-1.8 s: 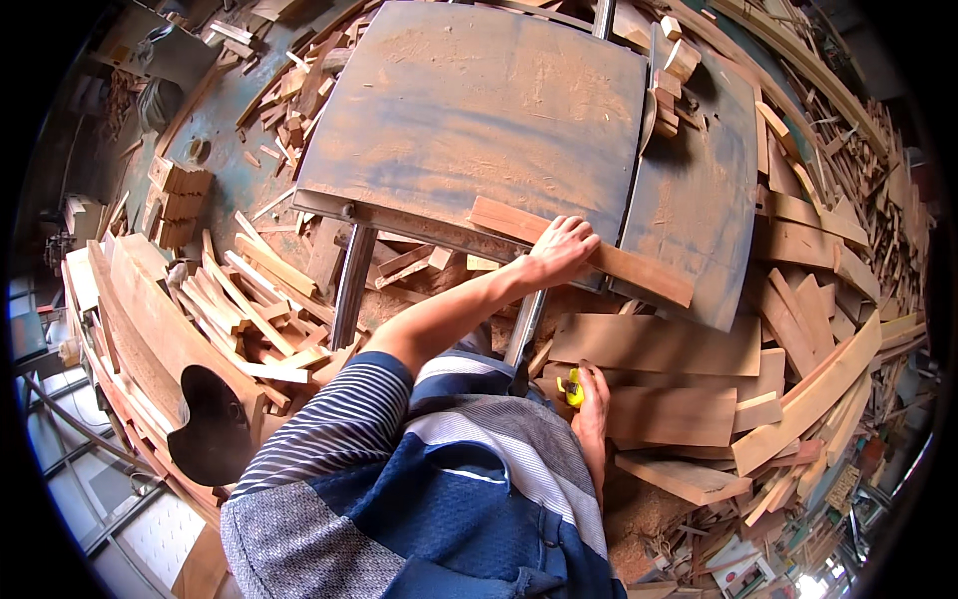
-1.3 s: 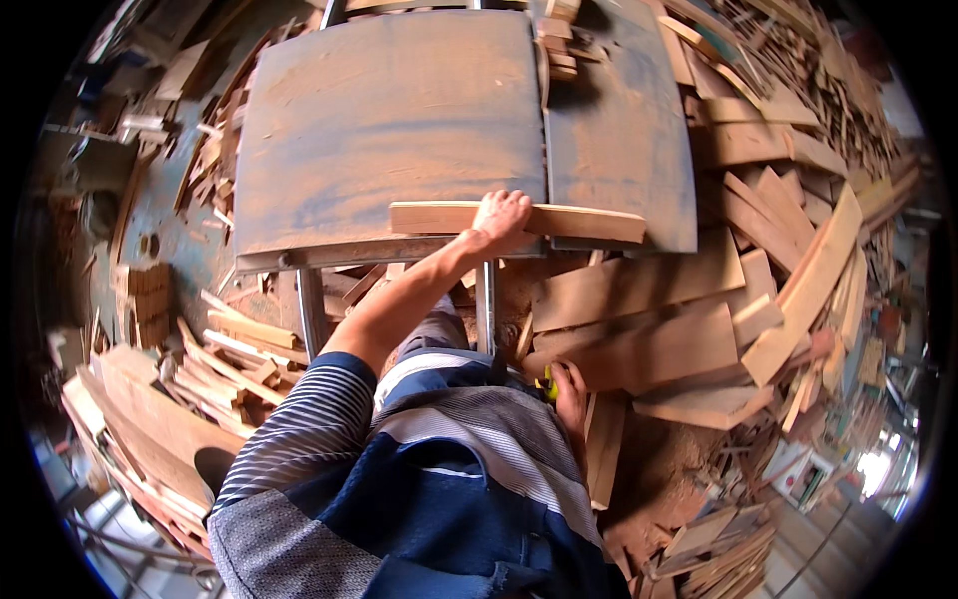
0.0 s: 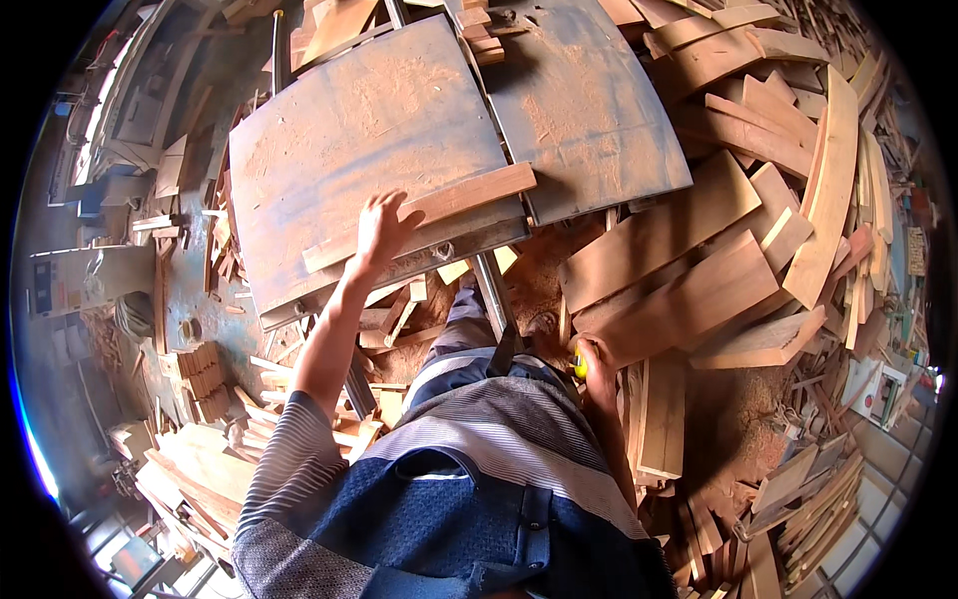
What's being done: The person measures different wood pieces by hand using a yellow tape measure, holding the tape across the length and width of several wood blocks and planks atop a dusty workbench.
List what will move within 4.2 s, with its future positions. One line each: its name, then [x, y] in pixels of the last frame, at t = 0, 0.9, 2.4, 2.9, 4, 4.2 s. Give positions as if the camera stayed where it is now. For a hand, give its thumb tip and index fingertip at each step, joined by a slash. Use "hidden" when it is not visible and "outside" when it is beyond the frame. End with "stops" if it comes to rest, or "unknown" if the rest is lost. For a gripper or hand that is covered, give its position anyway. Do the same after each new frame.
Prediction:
reddish wooden beam: [422, 213] [426, 238] [416, 211] [389, 131] [412, 221] [408, 205]
dusty sliding saw table top: [367, 162] [367, 162] [362, 148] [342, 90] [351, 139] [346, 223]
left hand: [428, 220]/[412, 204] [436, 255]/[417, 221] [444, 220]/[421, 193] [417, 135]/[398, 114] [447, 233]/[432, 204] [444, 211]/[423, 188]

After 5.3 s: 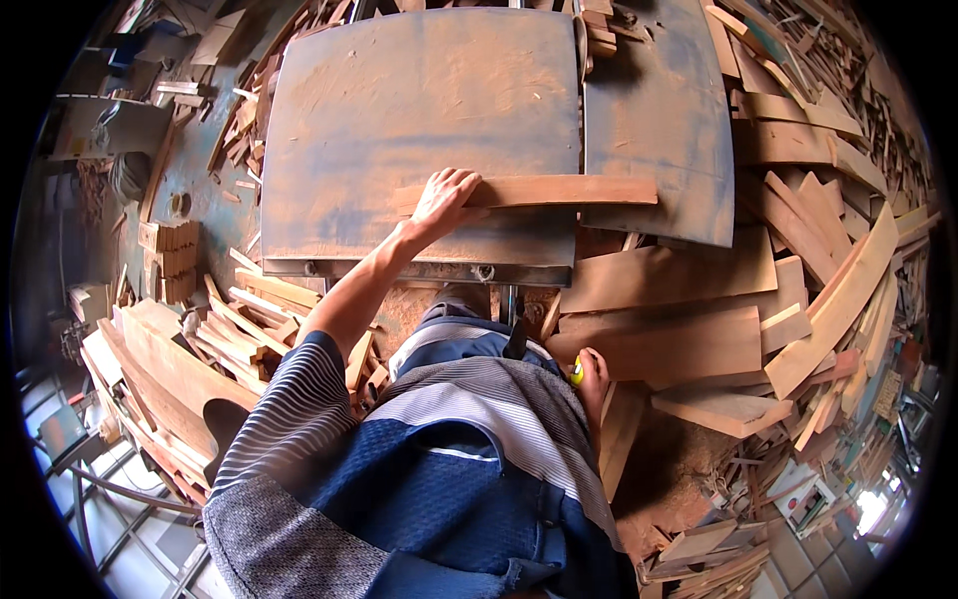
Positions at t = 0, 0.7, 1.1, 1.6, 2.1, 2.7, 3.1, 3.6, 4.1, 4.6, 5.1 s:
yellow tape measure: [578, 373] [585, 391] [592, 385] [588, 387] [622, 335] [675, 330] [648, 321] [622, 312] [608, 300] [569, 378] [598, 370]
reddish wooden beam: [524, 192] [587, 259] [575, 255] [569, 262] [567, 273] [602, 276] [593, 286] [580, 280] [585, 263] [587, 176] [586, 90]
dusty sliding saw table top: [422, 138] [422, 138] [422, 138] [422, 138] [422, 138] [422, 138] [422, 138] [422, 138] [461, 140] [453, 71] [443, 13]
left hand: [487, 213]/[478, 179] [570, 279]/[568, 258] [559, 279]/[556, 256] [550, 287]/[547, 263] [547, 289]/[549, 272] [578, 297]/[582, 281] [547, 293]/[555, 274] [535, 294]/[530, 261] [528, 277]/[519, 243] [534, 188]/[522, 153] [538, 101]/[524, 70]
right hand: [586, 351]/[582, 349] [584, 372]/[585, 370] [598, 355]/[597, 360] [594, 360]/[593, 364] [643, 313]/[631, 306] [698, 300]/[682, 297] [672, 290]/[654, 287] [645, 283]/[630, 280] [630, 271]/[618, 268] [580, 349]/[577, 355] [607, 347]/[611, 343]

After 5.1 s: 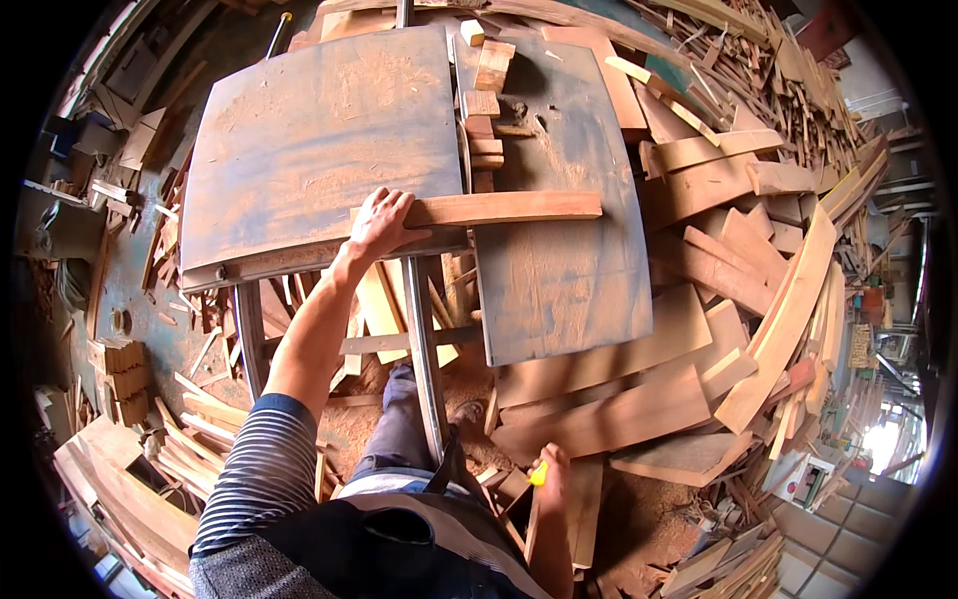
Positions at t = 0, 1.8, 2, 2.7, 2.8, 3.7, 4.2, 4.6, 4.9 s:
yellow tape measure: [539, 473] [634, 418] [627, 431] hidden hidden [520, 509] [546, 491] [443, 403] [454, 428]
reddish wooden beam: [479, 208] [427, 323] [434, 351] [408, 382] [401, 383] [464, 429] [403, 393] [344, 373] [347, 379]
wood block with a slot: hidden [549, 403] [539, 418] [613, 440] [611, 439] [546, 417] [556, 434] [373, 231] [124, 177]
dusty sliding saw table top: [322, 150] [333, 236] [338, 255] [321, 289] stops
left hand: [429, 233]/[413, 198] [426, 340]/[410, 301] [432, 372]/[422, 333] [432, 400]/[416, 378] [422, 394]/[407, 375] [462, 426]/[479, 411] [378, 370]/[419, 375] [311, 363]/[355, 360] [316, 362]/[360, 353]
right hand: [543, 451]/[547, 445] [599, 411]/[607, 394] [587, 426]/[601, 413] [557, 478]/[572, 448] [551, 482]/[558, 451] [524, 490]/[509, 456] [540, 463]/[551, 470] [414, 451]/[445, 346] [424, 431]/[434, 395]

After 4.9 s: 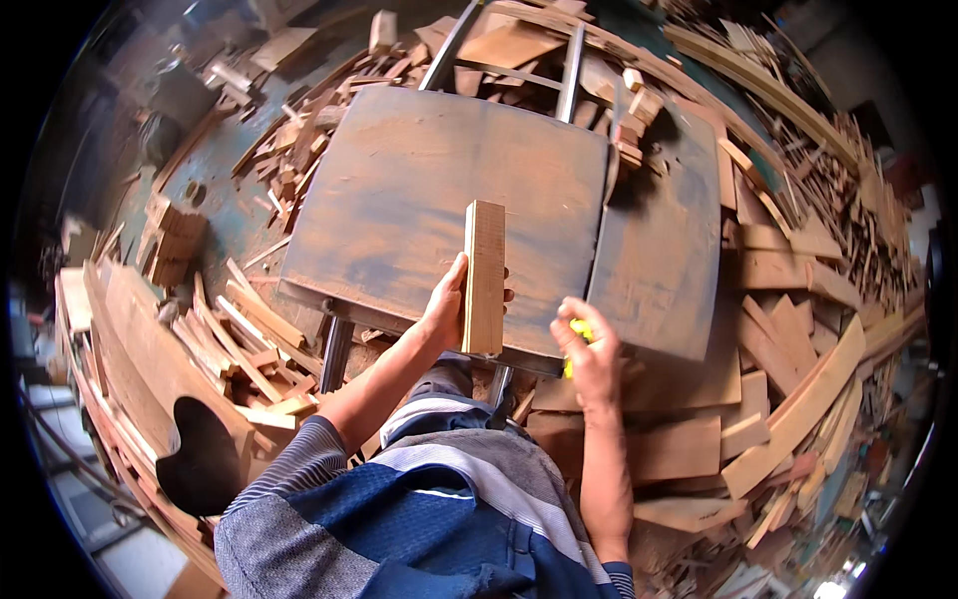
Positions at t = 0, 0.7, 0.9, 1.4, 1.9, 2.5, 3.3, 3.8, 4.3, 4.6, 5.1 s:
reddish wooden beam: [484, 279] [625, 397] [597, 481] outside hidden hidden hidden hidden hidden hidden hidden
left hand: [467, 253]/[504, 263] [607, 394]/[605, 394] [564, 439]/[560, 429] [508, 408]/[517, 400] [510, 412]/[517, 398] [487, 408]/[496, 389] [480, 402]/[498, 398] [481, 399]/[502, 389] [467, 395]/[489, 390] [464, 389]/[483, 382] [532, 405]/[531, 398]
right hand: [559, 322]/[569, 304] [579, 421]/[589, 411] [565, 475]/[560, 469] outside [479, 486]/[471, 485] [501, 507]/[506, 507] [424, 487]/[418, 489] [416, 483]/[409, 482] [472, 525]/[470, 526] [499, 528]/[496, 530] [508, 533]/[502, 525]

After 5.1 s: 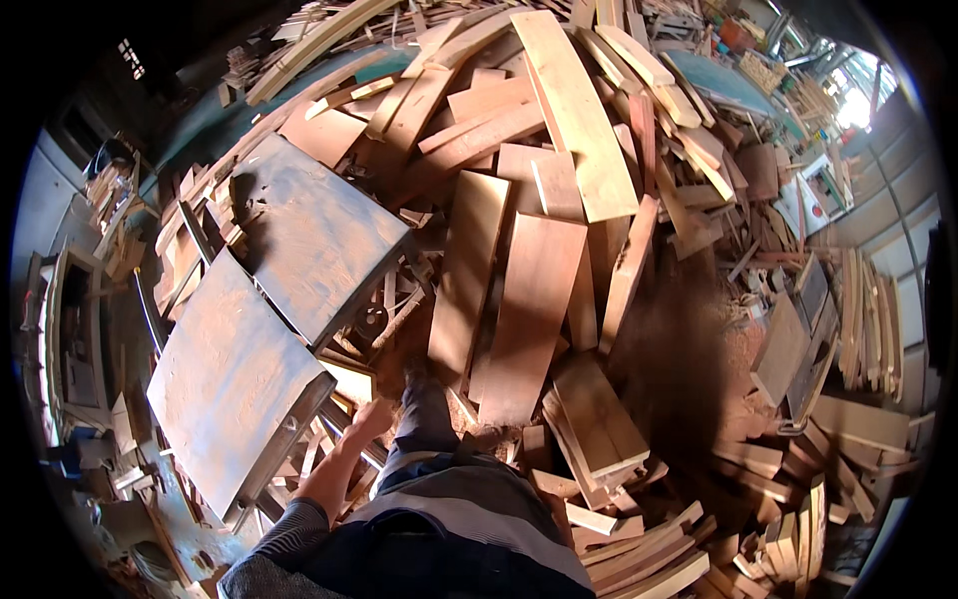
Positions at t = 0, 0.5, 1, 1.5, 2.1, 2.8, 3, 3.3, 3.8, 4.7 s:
yellow tape measure: hidden hidden [496, 325] [472, 373] [467, 362] [487, 337] [485, 340] [473, 336] [450, 323] [459, 345]
narrow brown wood strip: [461, 130] [461, 130] [461, 130] [474, 128] [468, 120] [432, 154] [432, 155] [425, 161] [424, 169] [437, 178]
left hand: [391, 413]/[389, 410] [514, 363]/[509, 372] [499, 255]/[513, 262] [449, 164]/[442, 146] [448, 149]/[448, 154] [419, 144]/[453, 157] [420, 143]/[450, 149] [408, 144]/[442, 153] [415, 141]/[437, 152] [427, 162]/[449, 169]
right hand: [539, 485]/[533, 485] [514, 359]/[531, 352] [480, 323]/[496, 323] [459, 365]/[470, 369] [457, 356]/[464, 360] [472, 331]/[489, 326] [466, 336]/[486, 330] [455, 329]/[476, 323] [437, 314]/[457, 311] [449, 335]/[462, 334]

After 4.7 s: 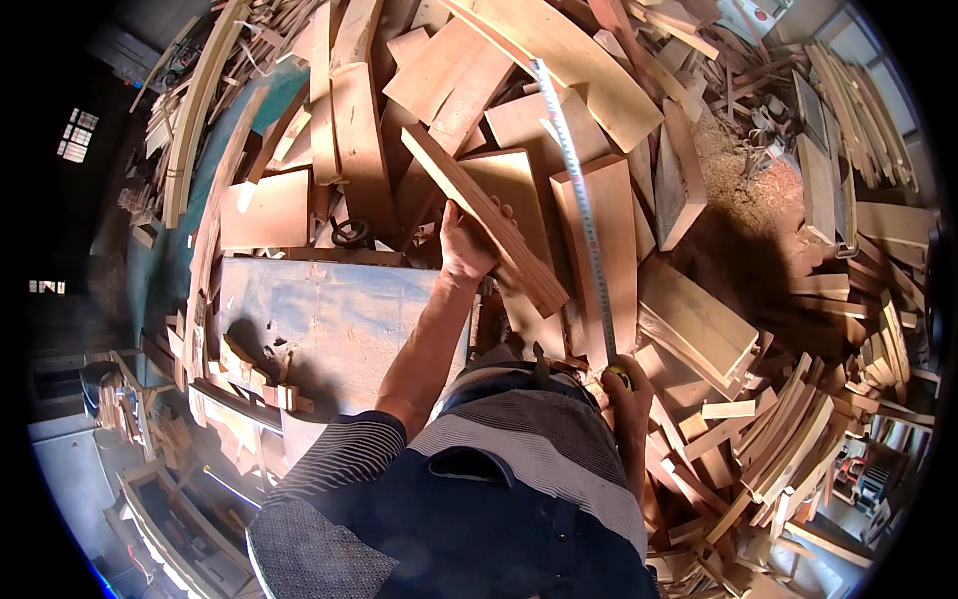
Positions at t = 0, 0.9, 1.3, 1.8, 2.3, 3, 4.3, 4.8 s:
yellow tape measure: [618, 377] [617, 388] [616, 386] [615, 385] [617, 383] [616, 376] [740, 314] [731, 323]
narrow brown wood strip: [485, 219] [513, 231] [516, 228] [511, 226] [496, 242] [494, 239] [481, 211] [484, 215]
left hand: [448, 199]/[483, 194] [508, 217]/[510, 208] [516, 225]/[515, 208] [512, 224]/[512, 209] [471, 209]/[500, 220] [468, 210]/[498, 220] [469, 174]/[503, 199] [472, 180]/[503, 197]
right hand: [606, 376]/[609, 362] [614, 376]/[618, 365] [615, 374]/[617, 364] [614, 371]/[618, 360] [613, 371]/[619, 361] [611, 368]/[616, 356] [727, 323]/[735, 293] [716, 329]/[726, 301]

